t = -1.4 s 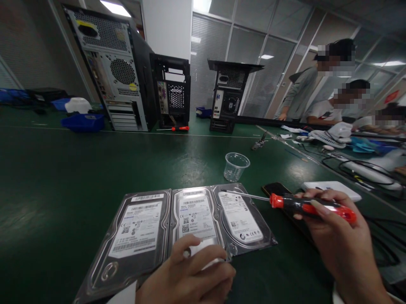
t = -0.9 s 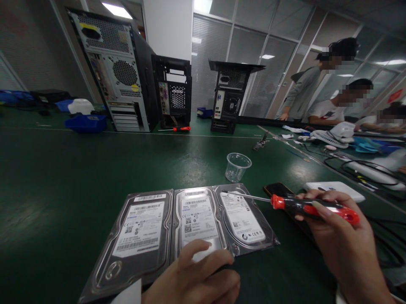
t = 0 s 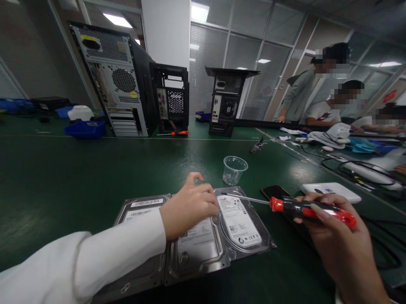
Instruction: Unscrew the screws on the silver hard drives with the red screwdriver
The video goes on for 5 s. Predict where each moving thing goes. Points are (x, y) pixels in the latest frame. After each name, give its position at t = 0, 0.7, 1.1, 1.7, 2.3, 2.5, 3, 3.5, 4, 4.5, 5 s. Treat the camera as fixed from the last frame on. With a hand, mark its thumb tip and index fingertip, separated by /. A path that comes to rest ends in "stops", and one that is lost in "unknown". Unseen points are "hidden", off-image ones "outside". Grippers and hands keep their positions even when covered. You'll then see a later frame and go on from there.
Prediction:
red and black screwdriver: (292, 208) (295, 209) (295, 207) (295, 208) (297, 207) (297, 208) (295, 205) (294, 205) (299, 205) (301, 212) (298, 215)
left hand: (217, 211)/(221, 216) (216, 216)/(224, 220) (214, 224)/(226, 222) (218, 246)/(226, 219) (216, 248)/(228, 222) (217, 248)/(227, 219) (215, 246)/(226, 219) stops
right hand: (312, 210)/(323, 203) (314, 211)/(326, 206) (315, 209)/(326, 205) (315, 210)/(328, 205) (314, 212)/(329, 205) (312, 211)/(329, 205) (316, 207)/(332, 201) (313, 206)/(329, 200) (315, 204)/(333, 193) (318, 204)/(334, 195) (313, 210)/(329, 199)

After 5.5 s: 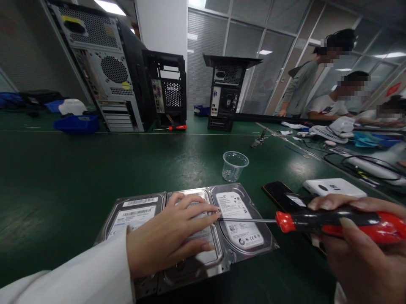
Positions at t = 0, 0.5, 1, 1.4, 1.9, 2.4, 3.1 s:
red and black screwdriver: (311, 222) (309, 224) (306, 218) (305, 216) (304, 213) (301, 213) (300, 213)
left hand: (210, 246)/(224, 218) (211, 240)/(227, 216) (208, 228)/(222, 209) (198, 216)/(212, 210) (199, 219)/(216, 213) (200, 222)/(217, 219) (202, 225)/(218, 223)
right hand: (333, 221)/(358, 212) (329, 224)/(356, 214) (324, 213)/(349, 202) (327, 211)/(350, 201) (326, 206)/(350, 198) (321, 205)/(344, 194) (318, 200)/(344, 187)

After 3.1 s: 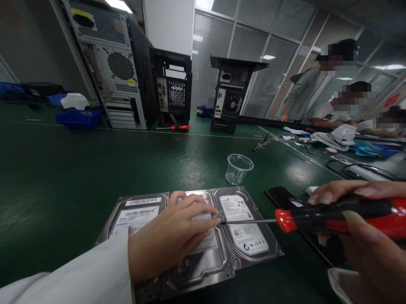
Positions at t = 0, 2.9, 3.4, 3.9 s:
red and black screwdriver: (315, 220) hidden hidden (319, 205)
left hand: (208, 226)/(224, 225) (221, 213)/(221, 215) (223, 212)/(222, 217) (224, 209)/(223, 215)

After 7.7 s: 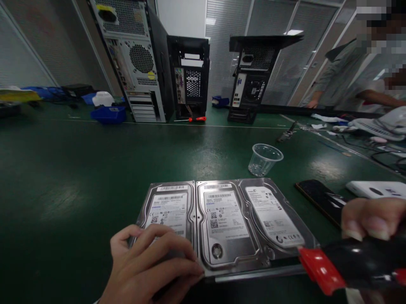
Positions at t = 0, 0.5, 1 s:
left hand: (196, 267)/(202, 264) (202, 274)/(201, 269) (169, 254)/(168, 250)

